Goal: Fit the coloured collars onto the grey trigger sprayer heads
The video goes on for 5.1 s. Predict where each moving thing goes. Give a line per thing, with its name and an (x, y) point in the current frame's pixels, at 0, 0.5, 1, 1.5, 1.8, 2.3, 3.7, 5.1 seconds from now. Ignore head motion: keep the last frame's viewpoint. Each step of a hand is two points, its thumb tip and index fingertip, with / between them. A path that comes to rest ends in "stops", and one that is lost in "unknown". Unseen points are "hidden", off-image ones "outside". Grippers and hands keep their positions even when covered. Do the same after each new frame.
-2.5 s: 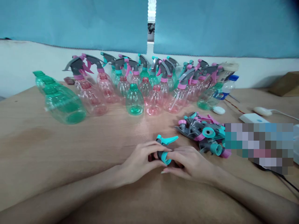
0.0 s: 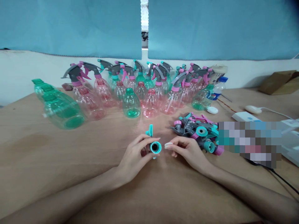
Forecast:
grey sprayer head with teal collar: (154, 144) (157, 145) (160, 148) (160, 148) (157, 147) (157, 149) (158, 149) (156, 147)
small white gasket: (168, 146) (168, 145) (162, 152) (162, 153) (160, 151) (160, 153) hidden (159, 151)
left hand: (156, 153)/(160, 144) (160, 154)/(164, 144) (163, 158)/(166, 147) (164, 159)/(166, 149) (162, 157)/(164, 147) (163, 159)/(165, 148) (161, 158)/(165, 148) (161, 157)/(163, 147)
right hand: (167, 146)/(168, 149) (170, 147)/(169, 144) (165, 153)/(168, 150) (166, 156)/(170, 155) (167, 157)/(163, 152) (166, 158)/(162, 153) (166, 163)/(160, 158) (162, 158)/(158, 150)

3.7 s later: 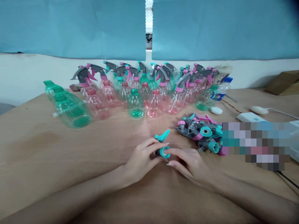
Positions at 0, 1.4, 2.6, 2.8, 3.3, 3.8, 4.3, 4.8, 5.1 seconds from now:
grey sprayer head with teal collar: (163, 147) (161, 146) (172, 151) (173, 147) (234, 134) (201, 129) (205, 132) (200, 122) (205, 126)
small white gasket: hidden (164, 150) (172, 154) (173, 150) hidden hidden hidden hidden hidden
left hand: (165, 157)/(169, 147) (165, 156)/(168, 146) (165, 157)/(167, 148) (164, 155)/(163, 144) (158, 150)/(160, 142) (159, 147)/(161, 142) (194, 136)/(194, 124) (193, 133)/(195, 125) (201, 149)/(201, 135)
right hand: (171, 161)/(165, 156) (167, 156)/(163, 149) (166, 163)/(165, 150) (169, 158)/(169, 149) (224, 131)/(225, 130) (193, 136)/(195, 118) (205, 138)/(204, 124) (206, 125)/(203, 117) (209, 132)/(205, 118)

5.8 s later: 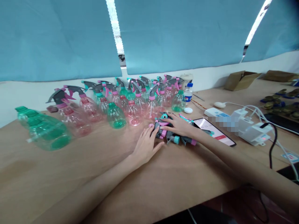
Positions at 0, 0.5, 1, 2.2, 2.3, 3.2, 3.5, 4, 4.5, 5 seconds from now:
grey sprayer head with teal collar: (206, 133) (206, 133) hidden (196, 144) (199, 143) (119, 152) (121, 151) (125, 157) (122, 156) (124, 153)
pile of grey sprayer heads: (170, 131) (165, 136) (163, 138) (167, 140) (168, 139) (171, 133) stops
small white gasket: hidden hidden hidden hidden hidden (126, 148) (128, 148) (132, 157) (131, 157) (134, 155)
left hand: (163, 143)/(159, 128) (155, 153)/(154, 138) (145, 150)/(145, 141) (160, 160)/(156, 139) (162, 157)/(158, 137) (130, 152)/(127, 148) (129, 153)/(126, 149) (135, 160)/(136, 150) stops
right hand: (162, 128)/(161, 119) (164, 143)/(162, 127) (182, 141)/(179, 126) (201, 150)/(197, 143) (204, 149)/(200, 144) (142, 154)/(138, 143) (149, 150)/(148, 144) (152, 145)/(151, 144) (134, 163)/(133, 157) (138, 161)/(134, 155)

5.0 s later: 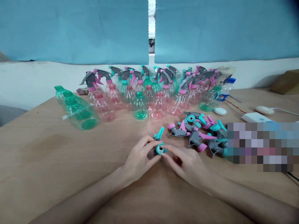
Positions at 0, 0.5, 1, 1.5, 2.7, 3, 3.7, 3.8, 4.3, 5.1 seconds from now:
grey sprayer head with teal collar: (159, 146) (160, 145) (159, 145) (160, 146) (161, 145) (160, 144) (161, 144) (161, 145) (165, 149) (163, 147)
small white gasket: (161, 149) (162, 150) (161, 148) (162, 149) (166, 151) (166, 150) (170, 144) (167, 148) (167, 152) (165, 152)
left hand: (160, 154)/(162, 145) (162, 153)/(163, 145) (160, 152)/(162, 145) (161, 152)/(163, 147) (164, 154)/(165, 147) (162, 153)/(164, 146) (163, 154)/(164, 145) (164, 155)/(164, 146) (167, 159)/(168, 148) (166, 157)/(166, 147)
right hand: (167, 156)/(161, 148) (166, 156)/(161, 149) (165, 157)/(162, 148) (163, 158)/(161, 149) (166, 153)/(172, 158) (166, 149)/(171, 148) (173, 145)/(168, 143) (172, 149)/(166, 148) (171, 148)/(169, 143) (172, 155)/(168, 151)

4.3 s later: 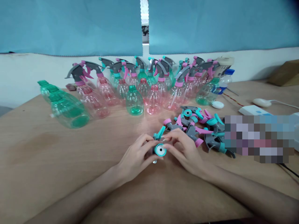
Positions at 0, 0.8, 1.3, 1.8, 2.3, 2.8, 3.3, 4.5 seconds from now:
right hand: (165, 146)/(163, 141) (167, 152)/(162, 148) (163, 152)/(161, 149) (164, 148)/(164, 156) (166, 147)/(158, 149) (165, 148)/(163, 160) (166, 154)/(160, 155) (167, 166)/(163, 158)

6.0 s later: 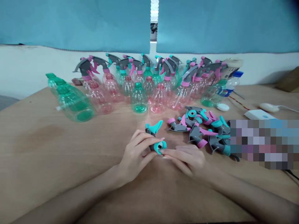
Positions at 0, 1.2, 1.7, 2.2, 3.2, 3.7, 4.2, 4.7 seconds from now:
grey sprayer head with teal collar: (156, 141) (126, 133) stops
grey sprayer head with pink collar: (177, 126) (177, 126) (175, 124) (161, 144) stops
left hand: (160, 151)/(164, 142) (165, 127)/(160, 122) (174, 116)/(166, 114) (164, 148)/(166, 141) (165, 147)/(162, 139) (165, 147)/(162, 140) (162, 147)/(163, 141) (165, 149)/(164, 141)
right hand: (171, 158)/(162, 155) (164, 155)/(162, 156) (165, 148)/(162, 151) (176, 130)/(175, 139) (164, 157)/(161, 143) (162, 155)/(160, 144) (165, 152)/(163, 145) (164, 153)/(164, 147)

